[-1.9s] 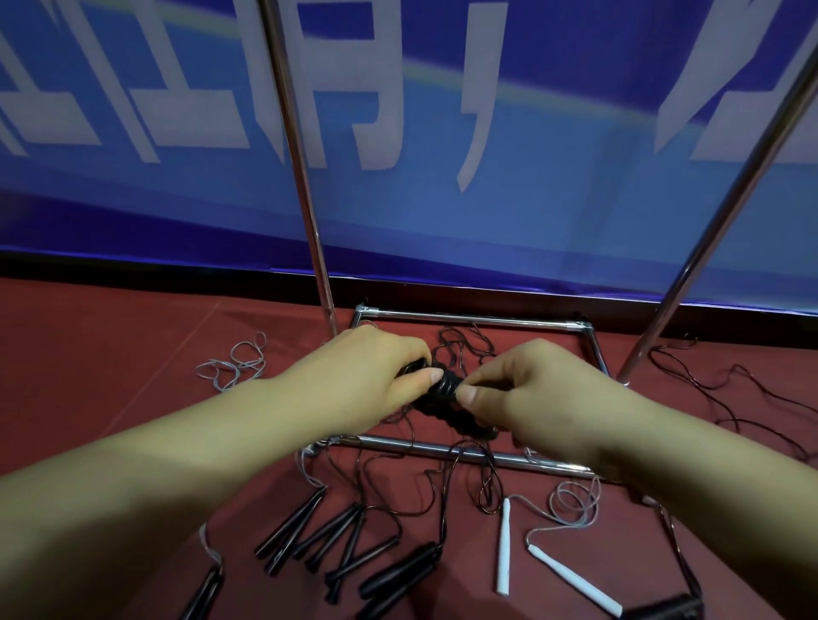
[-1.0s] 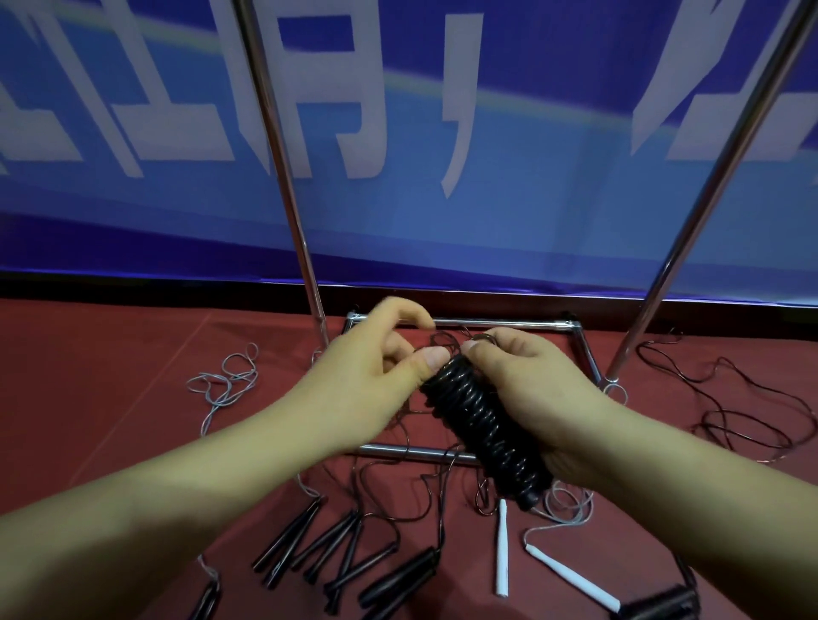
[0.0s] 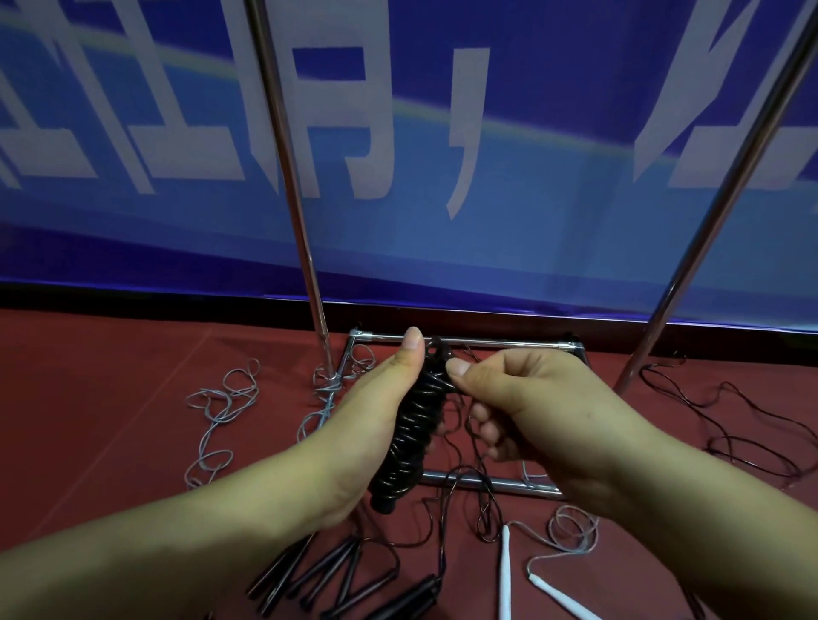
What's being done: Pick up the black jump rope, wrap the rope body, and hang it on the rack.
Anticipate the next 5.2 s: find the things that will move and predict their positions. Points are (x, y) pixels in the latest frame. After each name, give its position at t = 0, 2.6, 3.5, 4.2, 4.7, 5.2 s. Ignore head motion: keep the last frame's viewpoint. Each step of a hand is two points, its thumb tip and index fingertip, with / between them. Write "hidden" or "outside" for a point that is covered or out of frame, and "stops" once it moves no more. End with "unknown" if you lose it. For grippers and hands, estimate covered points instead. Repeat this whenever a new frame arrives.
coiled black jump rope: (412, 428) (558, 371) (434, 263) (437, 279) (394, 121) outside
left hand: (424, 316)/(471, 367) (641, 307)/(578, 355) (473, 232)/(459, 223) (477, 262)/(456, 240) (410, 108)/(406, 68) outside
right hand: (442, 364)/(469, 390) (581, 323)/(568, 318) (509, 176)/(479, 223) (484, 203)/(479, 220) (432, 2)/(408, 17) outside

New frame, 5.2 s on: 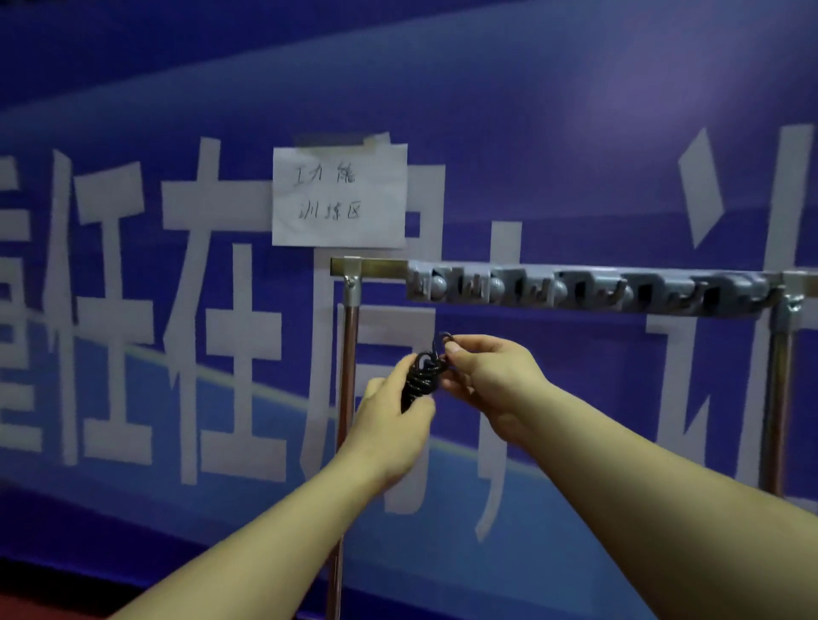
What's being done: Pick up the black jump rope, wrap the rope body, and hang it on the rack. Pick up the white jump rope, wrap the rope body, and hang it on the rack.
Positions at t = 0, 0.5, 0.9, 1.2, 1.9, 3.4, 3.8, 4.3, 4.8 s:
coiled black jump rope: (421, 380) (409, 319) (412, 351) stops
left hand: (429, 386)/(428, 348) (414, 310)/(402, 284) (410, 348)/(381, 316) (423, 476)/(385, 453) outside outside outside outside outside
right hand: (447, 347)/(442, 345) (428, 274)/(423, 277) (436, 319)/(433, 320) (497, 480)/(493, 493) outside outside outside outside outside

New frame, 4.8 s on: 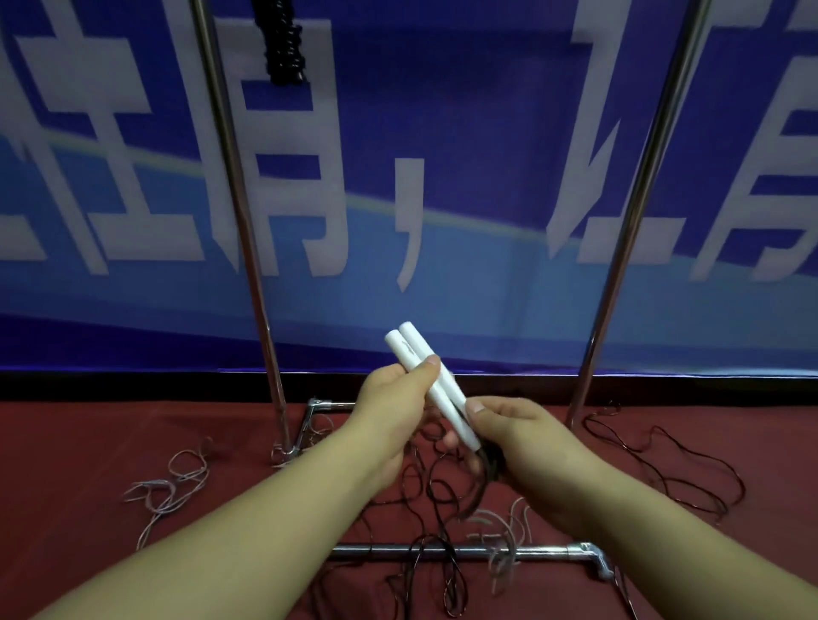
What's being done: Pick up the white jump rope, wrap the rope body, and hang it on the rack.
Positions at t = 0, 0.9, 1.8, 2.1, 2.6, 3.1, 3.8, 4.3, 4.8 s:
white-handled jump rope with gray cord: (433, 385) (374, 360) (449, 419) (455, 415) (463, 430) (450, 451) (426, 438) (432, 475) (431, 460)
left hand: (435, 361)/(450, 379) (382, 342)/(384, 355) (438, 391)/(449, 440) (449, 412)/(454, 437) (454, 427)/(461, 449) (440, 455)/(434, 481) (405, 444)/(396, 485) unknown
right hand: (465, 401)/(438, 417) (478, 397)/(498, 454) (490, 367)/(497, 396) (493, 365)/(497, 393) (494, 371)/(493, 401) (494, 397)/(496, 435) (507, 407)/(528, 434) (504, 398)/(513, 414) (491, 418)/(501, 437)

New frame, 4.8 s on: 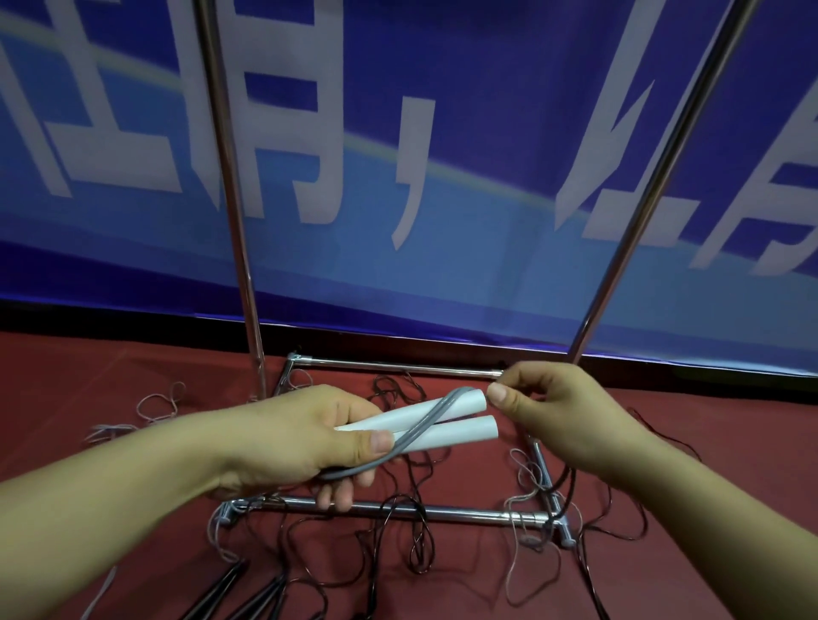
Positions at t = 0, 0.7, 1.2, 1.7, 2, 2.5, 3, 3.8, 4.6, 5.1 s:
white-handled jump rope with gray cord: (422, 426) (392, 369) (373, 366) (385, 405) (411, 458) (436, 476) (423, 383) (369, 351) (418, 445) (444, 448)
left hand: (399, 446)/(382, 473) (373, 377)/(383, 404) (354, 370)/(353, 394) (370, 407)/(354, 432) (396, 459)/(377, 474) unknown
right hand: (486, 386)/(495, 407) (464, 407)/(457, 411) (447, 423)/(473, 449) (465, 389)/(474, 416) (476, 386)/(480, 406) (470, 418)/(480, 417) (464, 396)/(462, 413) (423, 424)/(418, 437) (467, 387)/(472, 413) (467, 400)/(467, 411)

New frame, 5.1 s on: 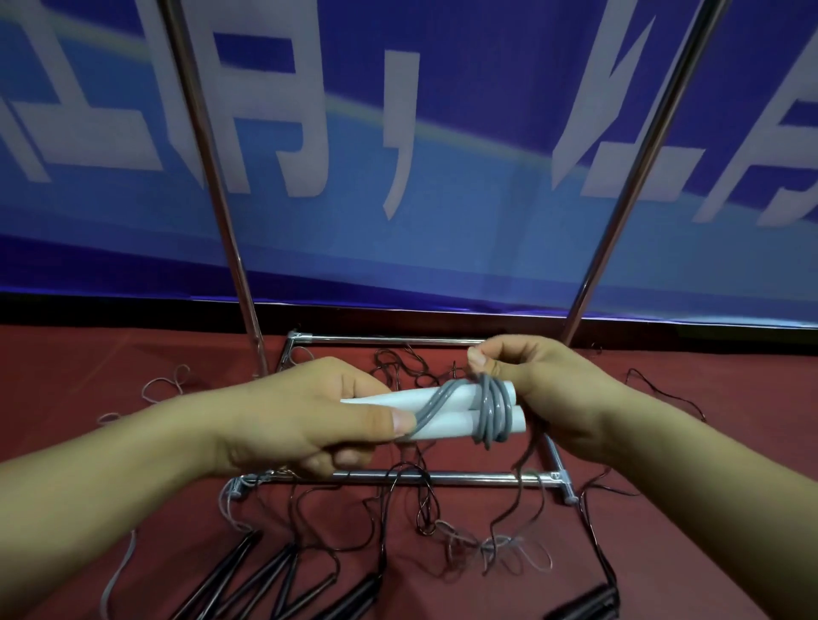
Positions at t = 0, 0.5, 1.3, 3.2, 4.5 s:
white-handled jump rope with gray cord: (437, 412) (410, 332) (385, 333) (435, 359) (369, 343)
right hand: (458, 362)/(460, 373) (439, 350)/(435, 368) (416, 381)/(420, 391) (462, 378)/(452, 387) (418, 385)/(419, 404)

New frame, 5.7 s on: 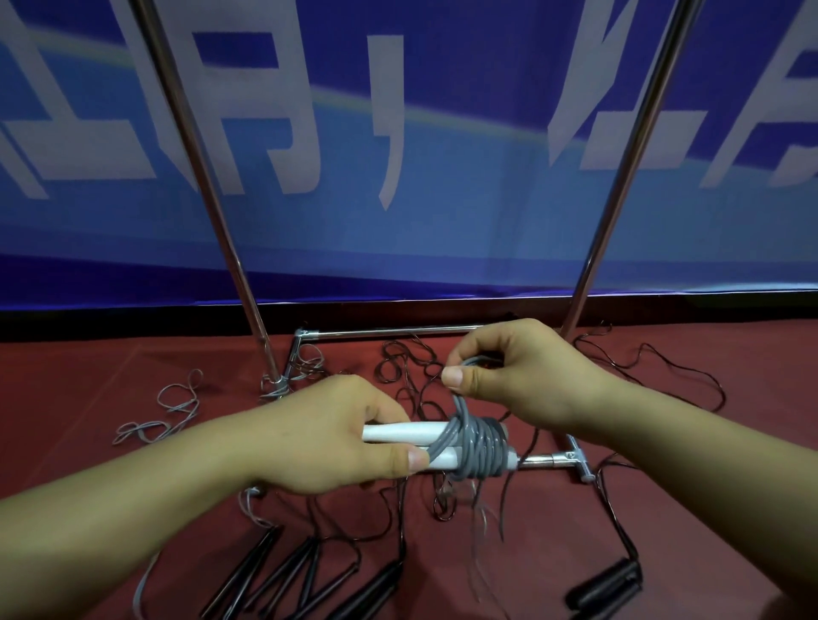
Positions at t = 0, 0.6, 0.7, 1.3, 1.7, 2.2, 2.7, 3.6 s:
white-handled jump rope with gray cord: (444, 445) (450, 383) (441, 356) (377, 324) (379, 338) (376, 358) (381, 407) (480, 456)
left hand: (427, 458)/(385, 469) (428, 402)/(409, 426) (422, 379)/(408, 407) (369, 333)/(361, 370) (372, 346)/(368, 367) (365, 365)/(355, 373) (370, 411)/(342, 424) (452, 476)/(457, 466)
right hand: (438, 374)/(447, 381) (446, 379)/(452, 378) (438, 380)/(422, 376) (413, 376)/(405, 399) (417, 363)/(445, 397) (431, 379)/(452, 413) (450, 371)/(482, 408) (454, 374)/(464, 385)

